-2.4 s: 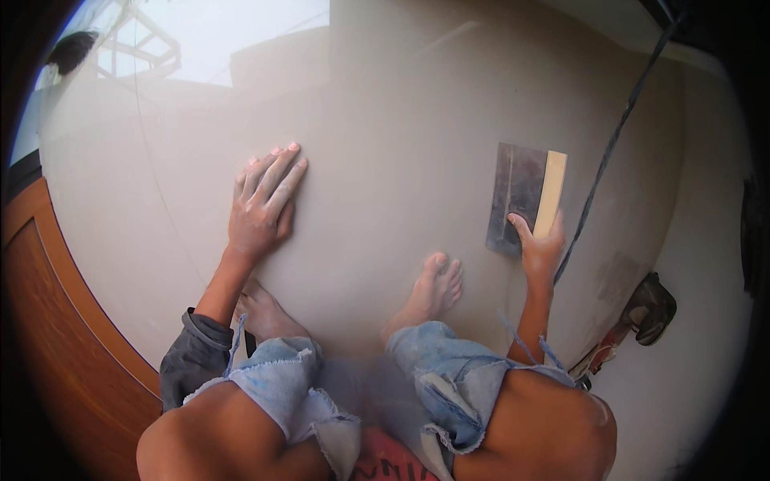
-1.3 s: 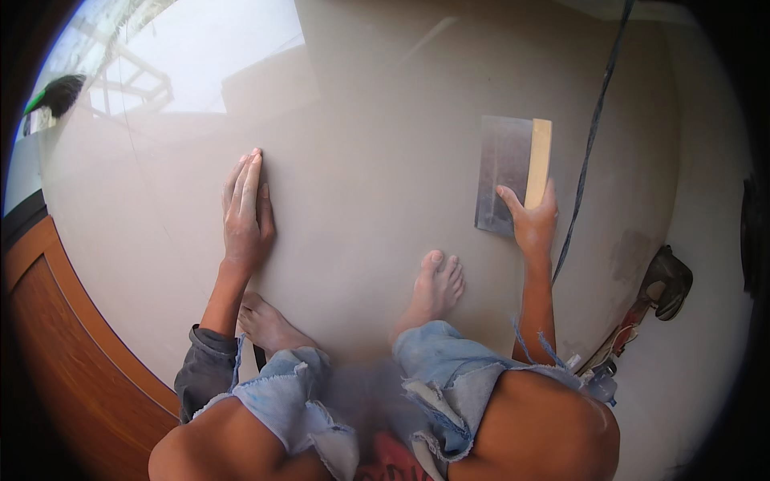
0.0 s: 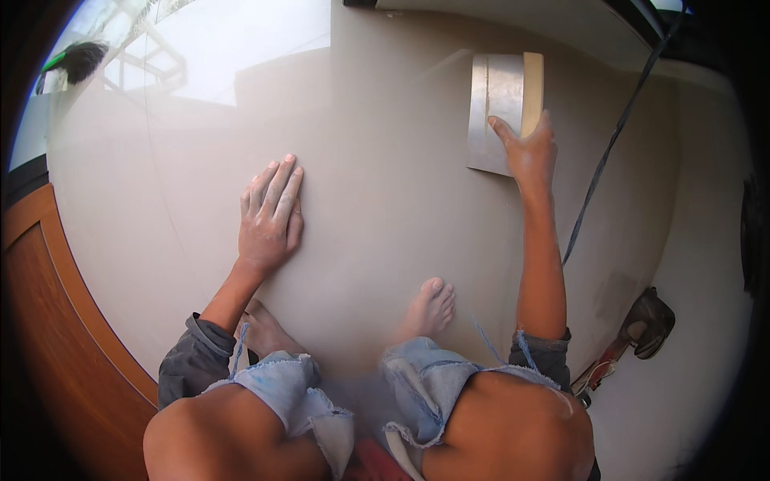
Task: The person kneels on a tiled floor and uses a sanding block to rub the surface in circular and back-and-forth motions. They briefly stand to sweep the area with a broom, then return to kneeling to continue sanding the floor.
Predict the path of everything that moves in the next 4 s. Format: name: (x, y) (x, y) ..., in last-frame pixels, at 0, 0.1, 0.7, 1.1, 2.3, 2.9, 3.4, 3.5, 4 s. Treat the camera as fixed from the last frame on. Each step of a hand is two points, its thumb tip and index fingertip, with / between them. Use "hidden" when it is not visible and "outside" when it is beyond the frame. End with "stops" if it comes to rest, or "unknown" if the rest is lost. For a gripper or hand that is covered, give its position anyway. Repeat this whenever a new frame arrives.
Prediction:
wide metal scraper with wooden handle: (504, 113) (506, 120) (485, 88) (476, 84) (420, 50) (443, 49) (444, 48) (445, 58) (454, 54)
left hand: (287, 204)/(297, 169) (285, 206)/(294, 172) (289, 213)/(301, 175) (291, 213)/(301, 173) stops
right hand: (494, 128)/(527, 128) (498, 131)/(532, 130) (476, 101)/(515, 97) (459, 90)/(504, 87) (434, 63)/(404, 33) (454, 50)/(421, 29) (457, 58)/(424, 33) (455, 60)/(422, 34) (463, 62)/(427, 31)

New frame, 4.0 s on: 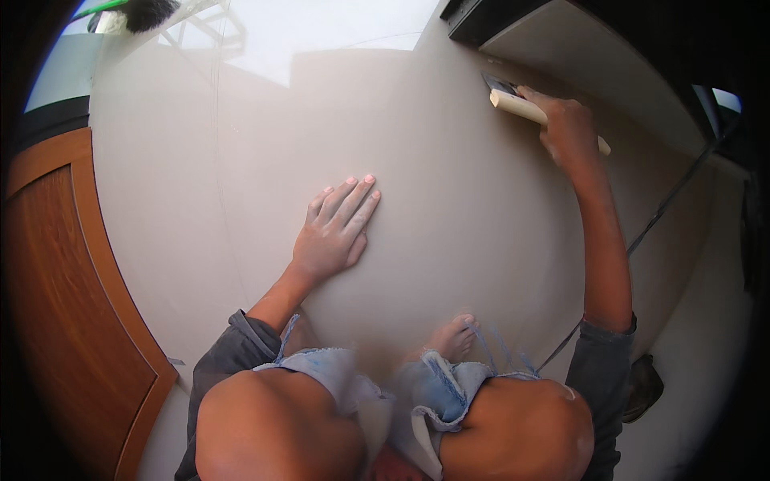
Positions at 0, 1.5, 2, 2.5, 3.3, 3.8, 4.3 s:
wide metal scraper with wooden handle: (539, 111) (532, 87) (545, 91) (552, 97) (548, 95) (437, 211) (420, 155)
left hand: (355, 227)/(376, 190) (359, 228)/(379, 190) (361, 227)/(380, 190) (360, 227)/(381, 190) (364, 225)/(383, 190) (331, 191)/(327, 157) (227, 238)/(219, 213)
right hand: (545, 120)/(521, 81) (537, 101)/(513, 68) (546, 101)/(521, 66) (557, 109)/(534, 72) (554, 108)/(530, 72) (436, 211)/(417, 179) (424, 164)/(401, 133)

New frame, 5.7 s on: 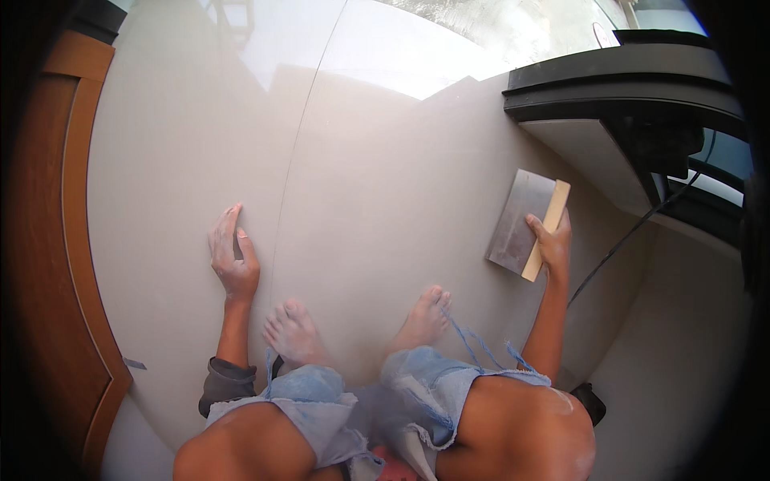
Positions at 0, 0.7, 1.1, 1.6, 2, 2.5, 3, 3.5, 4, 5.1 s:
wide metal scraper with wooden handle: (527, 224) (461, 213) (450, 216) (410, 213) (412, 243) (486, 223) (396, 136) (367, 111) (370, 127) (370, 142)
left hand: (236, 232)/(236, 208) (232, 237)/(229, 212) (240, 231)/(223, 202) (248, 228)/(235, 196) (247, 221)/(240, 190) (253, 216)/(248, 186) (265, 219)/(265, 188) (268, 219)/(264, 188) (263, 217)/(254, 188) (245, 292)/(241, 289)
right hand: (528, 216)/(545, 200) (462, 203)/(491, 190) (435, 208)/(466, 192) (399, 209)/(434, 186) (401, 243)/(438, 217) (463, 219)/(487, 200) (388, 126)/(416, 98) (355, 104)/(381, 61) (351, 135)/(384, 89) (356, 145)/(385, 105)

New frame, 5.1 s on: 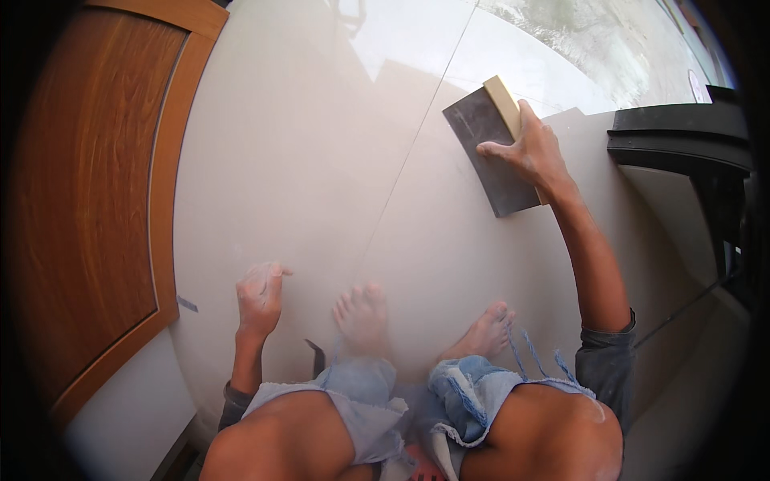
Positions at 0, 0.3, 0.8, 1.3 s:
left hand: (336, 257)/(331, 254) (379, 182)/(384, 176) (380, 180)/(383, 170) (380, 176)/(384, 167)

